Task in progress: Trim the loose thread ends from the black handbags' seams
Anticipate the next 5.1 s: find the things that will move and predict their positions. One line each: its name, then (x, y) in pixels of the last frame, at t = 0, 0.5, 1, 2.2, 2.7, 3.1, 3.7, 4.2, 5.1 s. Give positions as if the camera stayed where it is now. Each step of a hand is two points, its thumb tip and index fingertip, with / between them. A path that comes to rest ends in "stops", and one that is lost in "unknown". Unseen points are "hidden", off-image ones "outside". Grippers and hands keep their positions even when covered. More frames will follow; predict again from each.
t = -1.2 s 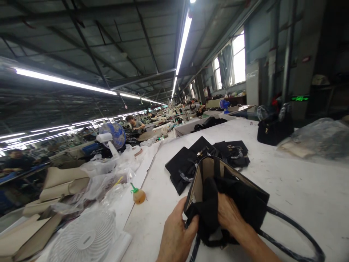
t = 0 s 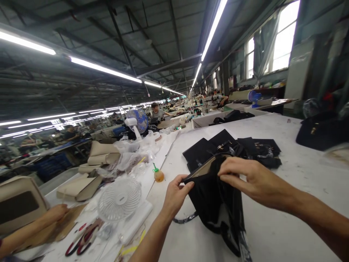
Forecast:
black handbag with plastic-wrapped handles: (217, 200) (218, 204) (220, 199) (219, 197) (218, 195) (217, 195) (217, 193) (216, 191) (216, 196)
left hand: (193, 184)/(192, 179) (195, 182)/(194, 178) (196, 180)/(197, 178) (195, 176)/(195, 177) (195, 176)/(196, 177) (206, 170)/(206, 171) (207, 169)/(207, 172) (216, 162)/(214, 167) (215, 166)/(221, 164)
right hand: (224, 179)/(221, 183) (206, 172)/(209, 177) (206, 169)/(211, 173) (217, 163)/(220, 165) unknown

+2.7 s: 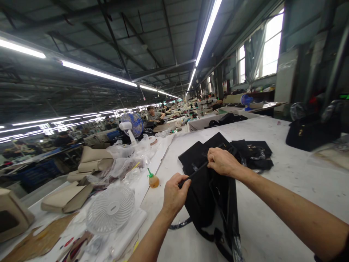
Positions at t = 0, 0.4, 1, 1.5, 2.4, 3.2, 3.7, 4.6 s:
black handbag with plastic-wrapped handles: (212, 200) (211, 200) (211, 198) (210, 196) (210, 201) (210, 200) (215, 194) (214, 189)
left hand: (189, 181)/(190, 182) (200, 174)/(199, 175) (201, 173)/(201, 176) (210, 166)/(208, 171) (209, 170)/(215, 168) (215, 165)/(216, 166) (184, 164)/(183, 168) (202, 163)/(200, 166)

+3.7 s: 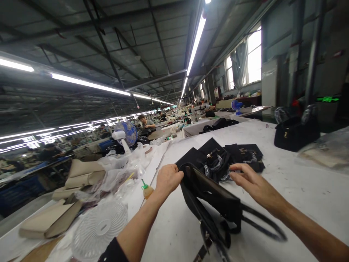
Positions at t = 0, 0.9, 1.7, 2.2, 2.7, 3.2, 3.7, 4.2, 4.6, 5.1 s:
left hand: (179, 173)/(178, 177) (196, 171)/(194, 173) (194, 166)/(192, 169) (193, 166)/(192, 169) (193, 166)/(191, 168) (193, 167)/(191, 169) (188, 168)/(187, 169) stops
right hand: (232, 174)/(230, 169) (226, 174)/(227, 164) (222, 169)/(222, 166) (219, 169)/(220, 167) (214, 167)/(214, 167) (206, 166)/(208, 167) (200, 166)/(200, 166) (211, 172)/(208, 165) (207, 172)/(206, 168) (210, 172)/(209, 170)

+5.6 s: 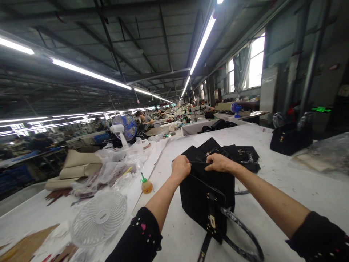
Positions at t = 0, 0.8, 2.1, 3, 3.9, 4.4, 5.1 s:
black handbag with plastic-wrapped handles: (207, 198) (206, 198) (213, 194) stops
left hand: (190, 164)/(189, 166) (190, 165)/(189, 166) (183, 174)/(185, 168) (189, 166)/(189, 166) stops
right hand: (208, 170)/(209, 167) (206, 171)/(209, 167) (204, 166)/(205, 165) (201, 163)/(200, 163) (198, 166)/(196, 166) stops

